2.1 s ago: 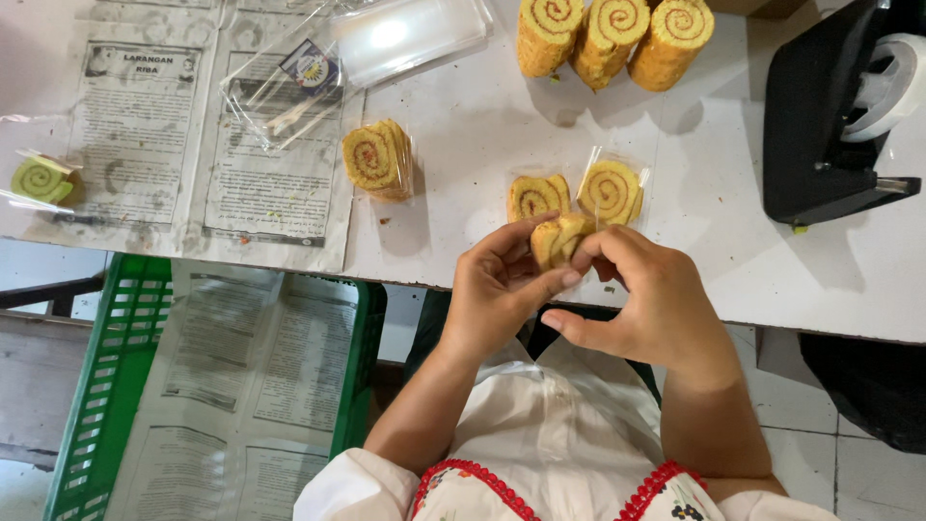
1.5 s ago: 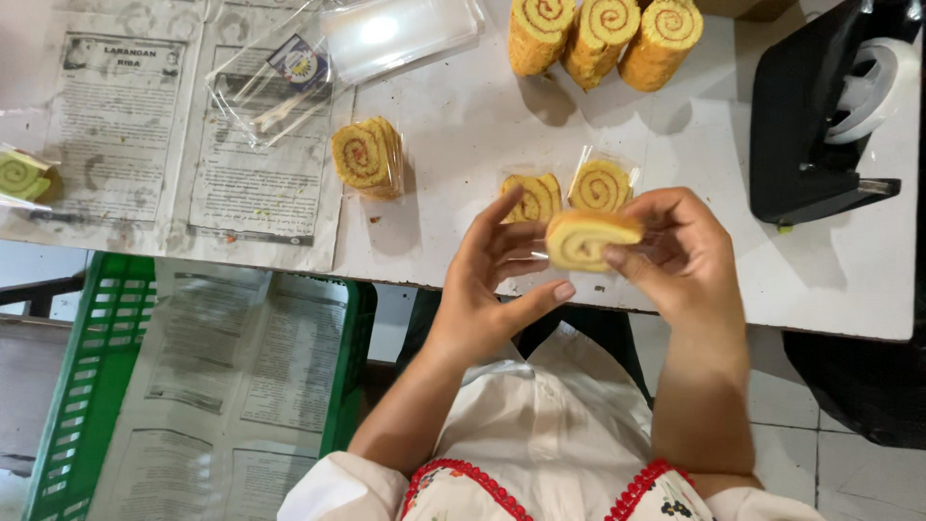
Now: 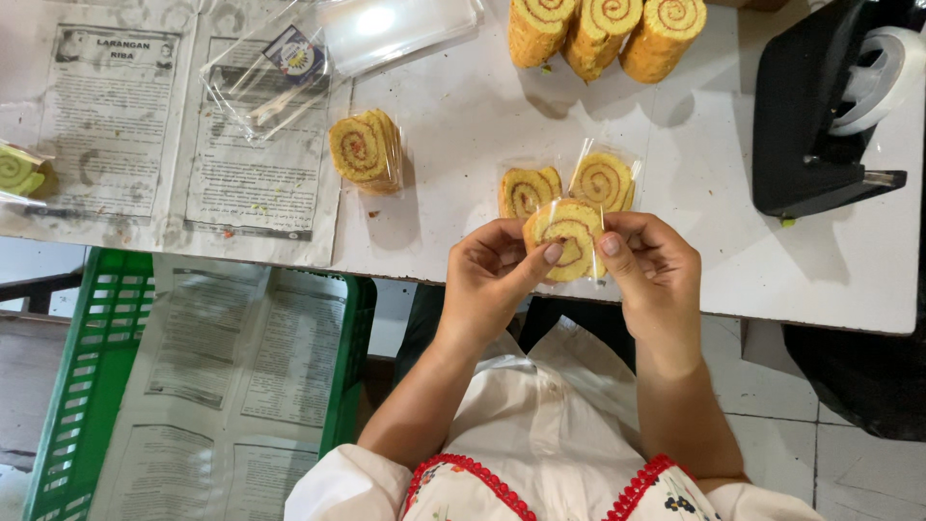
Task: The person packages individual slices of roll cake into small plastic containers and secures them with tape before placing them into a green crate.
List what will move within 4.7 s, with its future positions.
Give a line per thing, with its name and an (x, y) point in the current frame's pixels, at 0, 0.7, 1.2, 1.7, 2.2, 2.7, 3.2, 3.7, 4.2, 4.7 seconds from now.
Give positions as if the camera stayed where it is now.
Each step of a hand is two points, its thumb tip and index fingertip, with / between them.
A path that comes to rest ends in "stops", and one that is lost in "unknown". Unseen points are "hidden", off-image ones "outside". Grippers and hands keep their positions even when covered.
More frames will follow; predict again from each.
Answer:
wrapped yellow roll cake slice: (564, 240) (566, 237) (585, 222) (625, 229) (623, 219) (625, 232) (618, 268) (671, 160) (594, 184) (594, 184)
left hand: (568, 248)/(556, 236) (576, 248)/(555, 233) (582, 234)/(553, 222) (608, 238)/(585, 225) (606, 231)/(577, 223) (615, 248)/(593, 235) (604, 280)/(590, 258) (475, 237)/(467, 194) (216, 111)/(221, 98) (349, 83)/(352, 57)
right hand: (604, 233)/(600, 223) (581, 250)/(597, 223) (835, 194)/(841, 169) (862, 162)/(856, 164) (851, 218)/(849, 209) (695, 280)/(747, 182) (640, 287)/(644, 202) (710, 161)/(703, 181) (691, 175)/(700, 183) (685, 167)/(688, 172)

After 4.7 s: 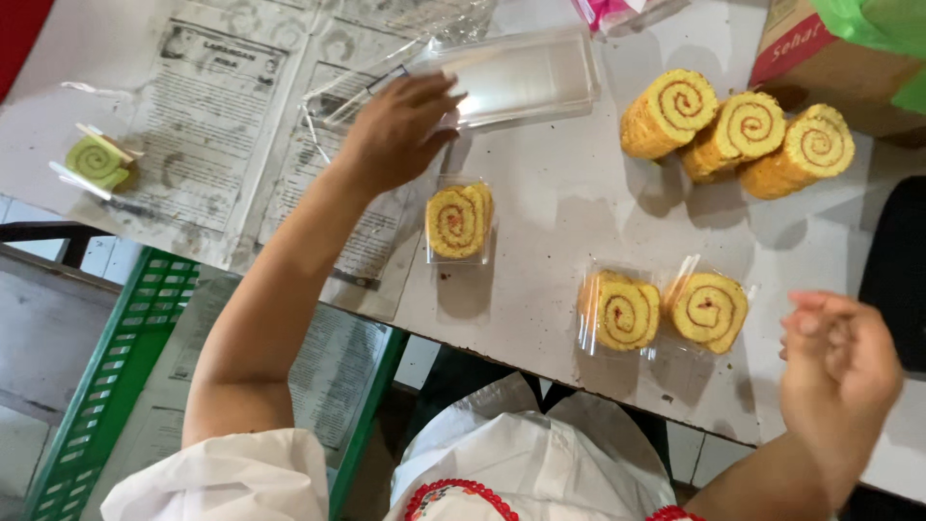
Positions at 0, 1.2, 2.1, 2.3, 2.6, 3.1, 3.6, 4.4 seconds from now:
stack of wrapped roll cake slices: (459, 221) (459, 221) (479, 211) (479, 217) (363, 298) (291, 425) (262, 474) (243, 469)
green crate lined with newspaper: (181, 398) (181, 398) (181, 398) (181, 398) (181, 398) (247, 413) (233, 420) (205, 429)
left hand: (454, 130)/(463, 105) (624, 307)/(568, 239) (485, 225)/(464, 215) (496, 242)/(468, 209) (368, 330)/(357, 261) (290, 427)/(291, 411) (255, 473)/(260, 462) (243, 465)/(246, 452)
right hand: (809, 308)/(808, 312) (707, 295)/(707, 292) (524, 221)/(501, 192) (538, 229)/(500, 215) (434, 359)/(415, 284) (419, 293)/(426, 270) (387, 320)/(406, 271) (376, 398)/(395, 369)

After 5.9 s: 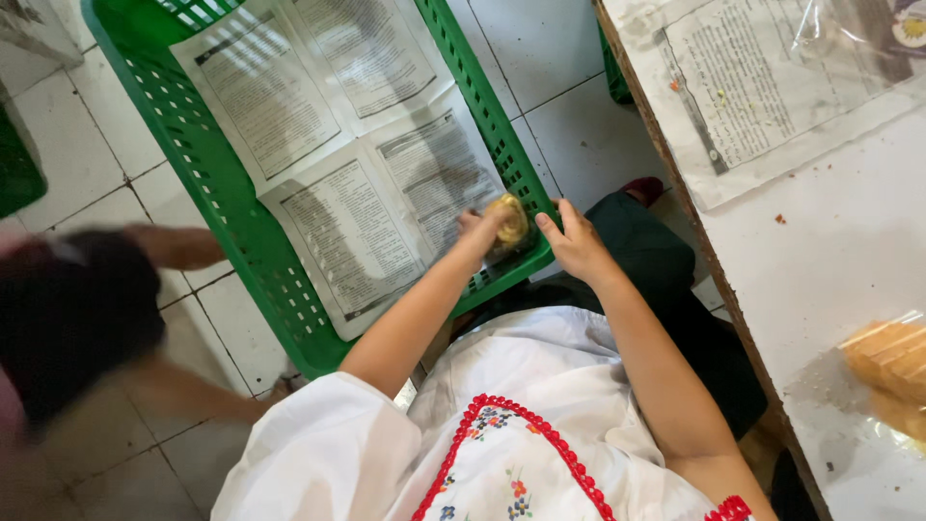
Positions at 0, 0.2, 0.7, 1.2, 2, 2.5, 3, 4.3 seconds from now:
stack of wrapped roll cake slices: (888, 356) (888, 356) (888, 356) (888, 356) (899, 349) (891, 310) (419, 223) (472, 241)
left hand: (510, 211)/(475, 215) (515, 227)/(502, 225) (511, 226)/(497, 218) (456, 177)/(418, 177) outside/(872, 334) (898, 323)/(882, 319) (427, 226)/(430, 208) (470, 250)/(465, 235)
right hand: (537, 215)/(545, 208) (537, 215)/(544, 209) (535, 214)/(543, 208) (736, 448)/(698, 393) outside/(924, 428) outside/(922, 432) (837, 312)/(818, 289) (589, 210)/(599, 190)

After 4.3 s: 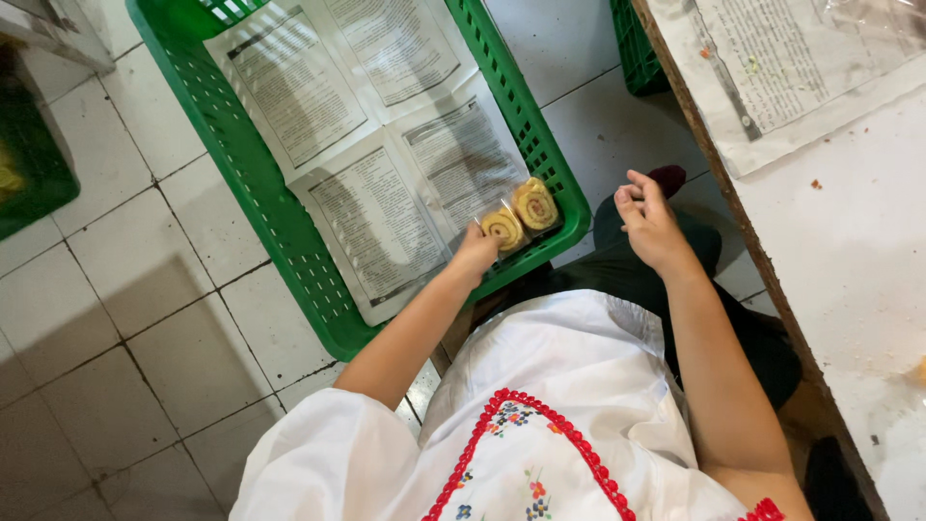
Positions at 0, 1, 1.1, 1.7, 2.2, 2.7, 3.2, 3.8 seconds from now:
wrapped yellow roll cake slice: hidden outside outside outside (891, 284) (415, 256) (470, 248) (466, 246)
stack of wrapped roll cake slices: hidden outside outside outside (867, 267) (414, 254) (472, 247) (467, 246)
left hand: (499, 238)/(492, 225) (573, 187)/(538, 140) (714, 253)/(721, 177) outside (845, 295)/(837, 195) (418, 245)/(425, 236) (478, 239)/(446, 237) (468, 231)/(431, 232)
right hand: (620, 192)/(629, 174) (807, 422)/(766, 375) outside outside (841, 319)/outside (571, 196)/(584, 168) (544, 199)/(571, 166) (561, 190)/(586, 160)

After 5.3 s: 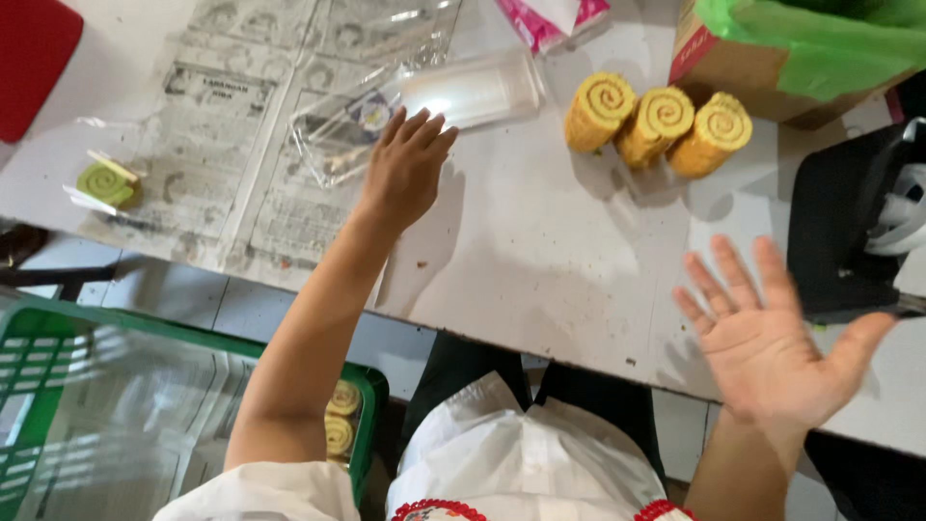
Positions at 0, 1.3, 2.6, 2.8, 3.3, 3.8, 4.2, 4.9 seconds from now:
clear plastic wrapper: hidden hidden (401, 390) (385, 393) (425, 374) (616, 286) (563, 237) (568, 258)
yellow roll cake slice: (723, 123) (723, 123) (723, 123) (723, 123) (723, 123) (723, 123) (724, 119) (744, 180)
left hand: (431, 153)/(452, 132) (454, 138)/(430, 139) (348, 434)/(363, 380) (338, 431)/(365, 381) (355, 419)/(401, 369) (539, 286)/(575, 272) (520, 263)/(551, 240) (541, 260)/(570, 241)
right hand: (883, 324)/(760, 241) (815, 306)/(668, 282) (461, 330)/(456, 326) (440, 340)/(435, 335) (493, 322)/(483, 319) (698, 266)/(671, 264) (676, 168)/(754, 99) (690, 235)/(725, 156)

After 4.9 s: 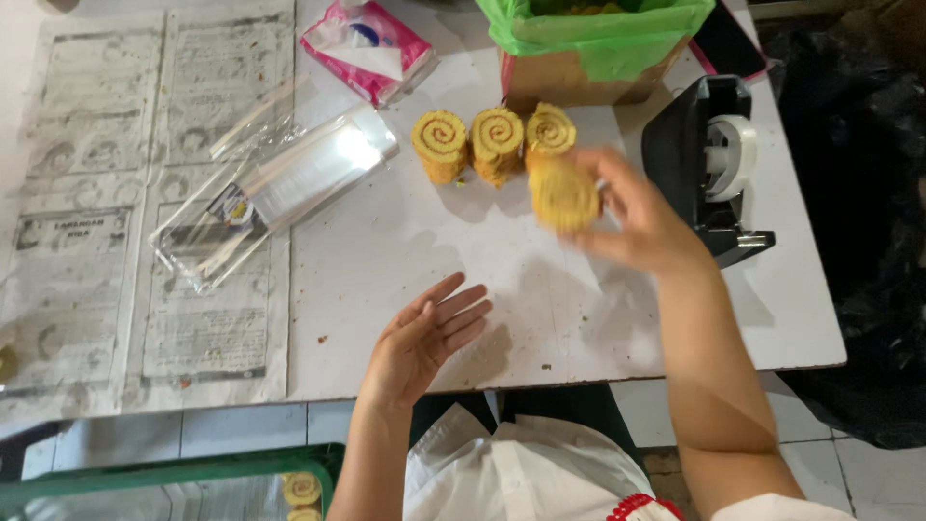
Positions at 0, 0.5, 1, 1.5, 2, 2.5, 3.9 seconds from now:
clear plastic wrapper: (460, 297) (461, 343) (446, 331) (505, 346) (499, 326) (486, 328) (508, 354)
yellow roll cake slice: (564, 194) (510, 342) (502, 353) (507, 350) (483, 333) (477, 337) (493, 366)
left hand: (433, 309)/(459, 279) (379, 308)/(494, 308) (415, 321)/(494, 303) (483, 350)/(517, 317) (487, 346)/(490, 305) (480, 324)/(487, 311) (503, 363)/(469, 284)
right hand: (554, 247)/(558, 167) (564, 334)/(484, 322) (553, 332)/(483, 333) (557, 330)/(479, 315) (505, 339)/(525, 294) (521, 318)/(538, 284) (521, 354)/(498, 323)

